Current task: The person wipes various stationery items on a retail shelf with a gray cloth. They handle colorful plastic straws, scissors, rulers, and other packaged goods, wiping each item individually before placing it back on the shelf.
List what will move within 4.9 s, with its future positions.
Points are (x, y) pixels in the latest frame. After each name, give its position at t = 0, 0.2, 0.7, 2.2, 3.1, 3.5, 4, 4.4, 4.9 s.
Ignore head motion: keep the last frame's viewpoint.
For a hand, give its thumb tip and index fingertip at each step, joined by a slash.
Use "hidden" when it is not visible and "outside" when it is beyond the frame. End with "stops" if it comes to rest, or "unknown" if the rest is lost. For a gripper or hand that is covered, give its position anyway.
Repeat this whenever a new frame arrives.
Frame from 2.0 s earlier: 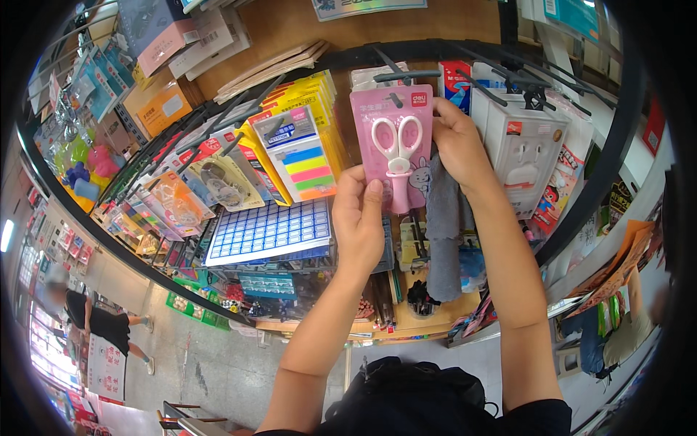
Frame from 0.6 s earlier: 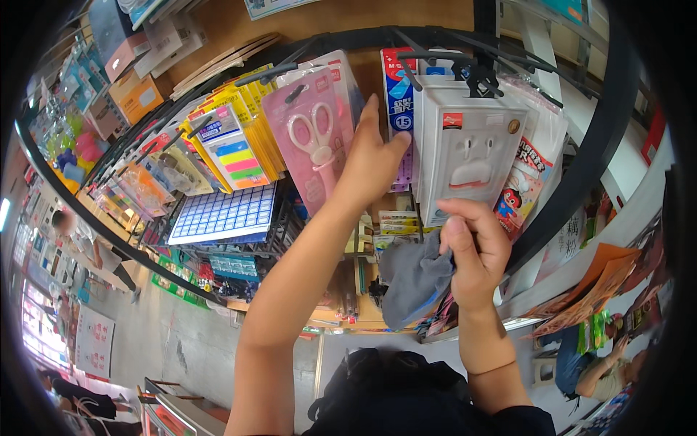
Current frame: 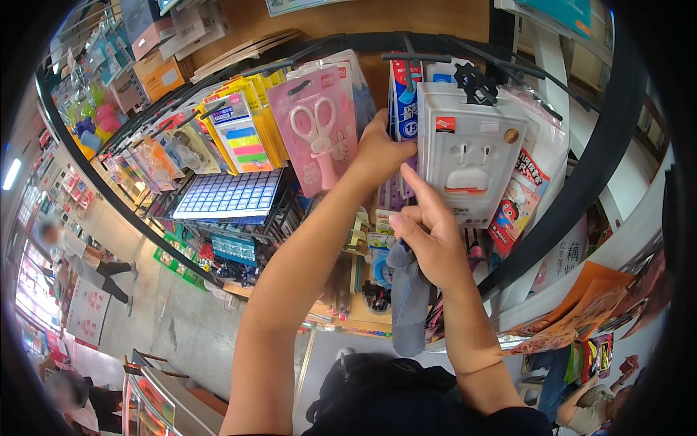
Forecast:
gray and blue cloth: (408, 292) (412, 293) (418, 291) (368, 187) (392, 84) (380, 119) (408, 55) (409, 55) (400, 85)
bunch of red and blue ruler packs: (404, 122) (403, 129) (399, 139) (206, 220) (202, 239) (204, 238) (192, 250) (195, 253) (206, 254)
left hand: (416, 143)/(405, 122) (416, 154)/(404, 125) (410, 167)/(398, 134) (278, 262)/(258, 206) (298, 271)/(272, 218) (296, 270)/(273, 223) (295, 272)/(269, 224) (298, 273)/(272, 226) (301, 272)/(280, 230)
right hand: (393, 216)/(406, 170) (402, 220)/(411, 175) (417, 228)/(431, 184) (375, 127)/(375, 113) (414, 65)/(414, 56) (395, 62)/(404, 45) (398, 49)/(407, 44) (395, 51)/(405, 47) (395, 64)/(411, 58)

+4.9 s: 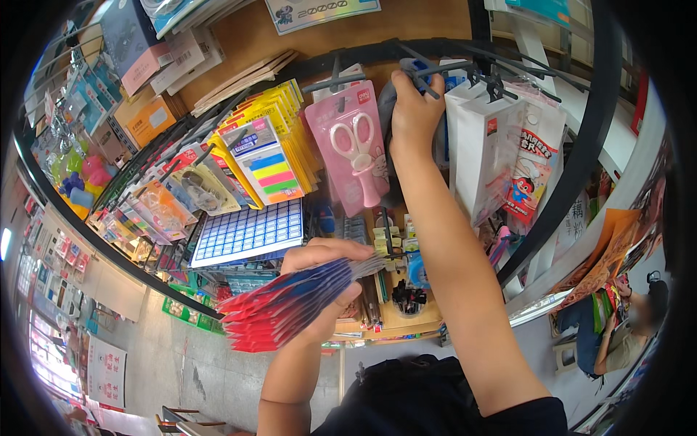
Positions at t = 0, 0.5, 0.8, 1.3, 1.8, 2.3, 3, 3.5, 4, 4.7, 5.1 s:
gray and blue cloth: (405, 93) (418, 147) (471, 172) (485, 165) (472, 154) (455, 155) (512, 99) (484, 115) (486, 133) (475, 119) (478, 116)
bunch of red and blue ruler packs: (300, 296) (302, 291) (306, 287) (304, 283) (306, 274) (306, 265) (304, 260) (299, 265) (298, 266) (297, 278) (307, 280)
left hand: (370, 290)/(339, 254) (368, 286)/(340, 251) (368, 283)/(343, 250) (365, 285)/(341, 248) (364, 280)/(342, 243) (363, 279)/(342, 240) (360, 276)/(342, 238) (356, 278)/(336, 243) (351, 277)/(337, 245) (358, 280)/(335, 245) (360, 281)/(338, 247)
right hand: (398, 73)/(410, 65) (431, 116)/(441, 92) (497, 134)/(510, 106) (463, 88)/(442, 51) (476, 84)/(468, 50) (461, 80)/(444, 53) (532, 9)/outside (417, 50)/(406, 40) (390, 53)/(389, 50) (404, 76)/(400, 68) (405, 71)/(399, 57)

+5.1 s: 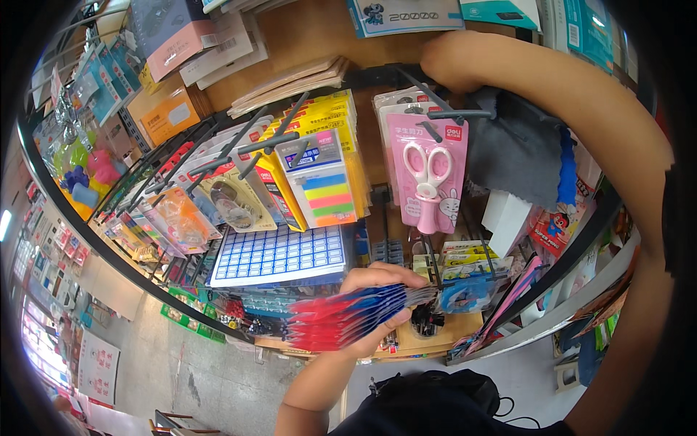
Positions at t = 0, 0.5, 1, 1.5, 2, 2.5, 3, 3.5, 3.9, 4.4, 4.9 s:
gray and blue cloth: (518, 147) (517, 143) (515, 142) (550, 150) (519, 188) (479, 229) (438, 177) (442, 180) (485, 260) (422, 314) (339, 378)
bunch of red and blue ruler packs: (357, 313) (356, 319) (352, 321) (361, 311) (346, 307) (350, 300) (354, 314) (352, 355) (334, 333) (378, 353) (348, 382)
left hand: (412, 314)/(393, 280) (413, 314)/(395, 281) (414, 318)/(393, 282) (411, 320)/(391, 280) (410, 317)/(392, 278) (404, 310)/(385, 276) (410, 318)/(376, 276) (410, 355)/(363, 315) (389, 358)/(361, 314) (404, 375)/(385, 346) (358, 398)/(353, 372)
right hand: (452, 95)/(445, 79) (449, 85)/(443, 76) (463, 72)/(464, 70) (505, 57)/(510, 61) unknown

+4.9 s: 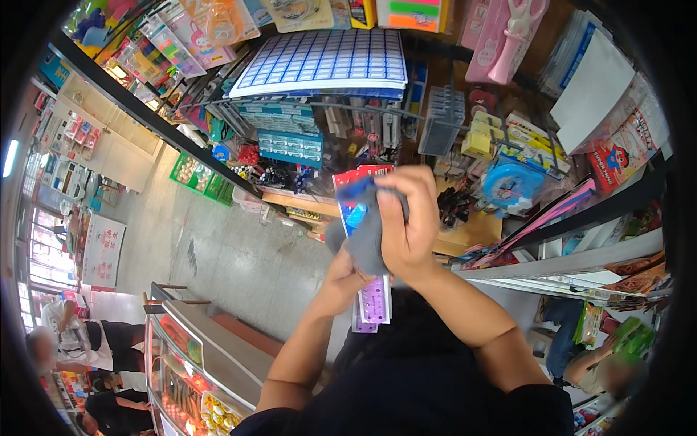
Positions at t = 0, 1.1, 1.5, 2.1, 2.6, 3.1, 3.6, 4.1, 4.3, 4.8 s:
gray and blue cloth: (366, 227) (324, 195) (325, 173) (356, 220) (323, 198) (346, 261) (317, 238) (306, 198) (344, 203) (390, 209)
bunch of red and blue ruler packs: (366, 245) (325, 222) (346, 261) (329, 211) (351, 197) (345, 220) (330, 222) (274, 201) (294, 205) (323, 198)
left hand: (373, 269)/(373, 235) (341, 225)/(321, 190) (353, 229)/(341, 197) (340, 222)/(326, 195) (360, 244)/(336, 201) (327, 225)/(319, 184) (321, 204)/(318, 182) (275, 192)/(285, 174) (273, 189)/(288, 173) (296, 180)/(309, 169)
right hand: (384, 193)/(383, 180) (328, 194)/(332, 166) (327, 203)/(313, 192) (356, 188)/(349, 183) (336, 210)/(337, 186) (348, 245)/(339, 236) (338, 206)/(331, 210) (327, 217)/(319, 204) (356, 236)/(346, 221) (378, 244)/(373, 235)

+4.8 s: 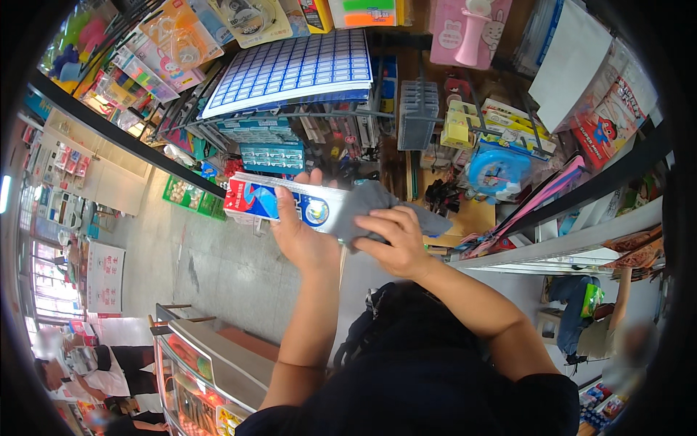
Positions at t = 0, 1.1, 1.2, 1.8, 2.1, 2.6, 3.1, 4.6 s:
gray and blue cloth: (376, 209) (510, 258) (517, 258) (560, 178) (566, 198) (556, 194) (558, 190) (553, 186)
bunch of red and blue ruler packs: (307, 206) (516, 149) (526, 147) (561, 96) (572, 80) (553, 76) stops
left hand: (278, 191)/(290, 178) (528, 116)/(516, 88) (522, 85)/(522, 78) (607, 46)/(587, 44) unknown
right hand: (368, 246)/(362, 237) (468, 235)/(465, 192) (482, 243)/(471, 202) (527, 196)/(526, 125) (544, 150)/(532, 97) (528, 149)/(515, 96) (534, 138)/(522, 95) (531, 121)/(521, 87)

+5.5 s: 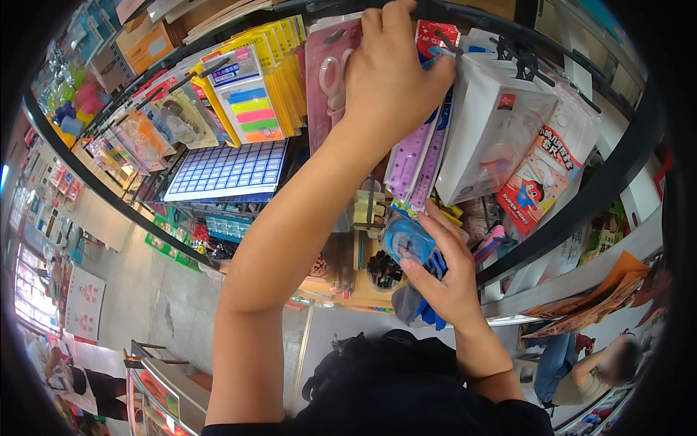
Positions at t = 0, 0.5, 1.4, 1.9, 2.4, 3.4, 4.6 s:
gray and blue cloth: (417, 296) (412, 307) (410, 297) (409, 291) (419, 273) (414, 254) (416, 261)
bunch of red and blue ruler packs: (427, 125) (427, 88) (424, 81) (433, 85) (431, 90) (430, 93) (430, 102)
left hand: (437, 50)/(419, 13) (434, 97)/(401, 49) (435, 94)/(407, 68) (447, 113)/(410, 84) (443, 105)/(399, 66) (426, 105)/(414, 70) (415, 144)/(401, 101)
right hand: (406, 264)/(423, 215) (393, 272)/(406, 221) (394, 270)/(404, 222) (400, 257)/(412, 208) (414, 229)/(440, 162) (418, 191)/(452, 121) (421, 194)/(444, 135)

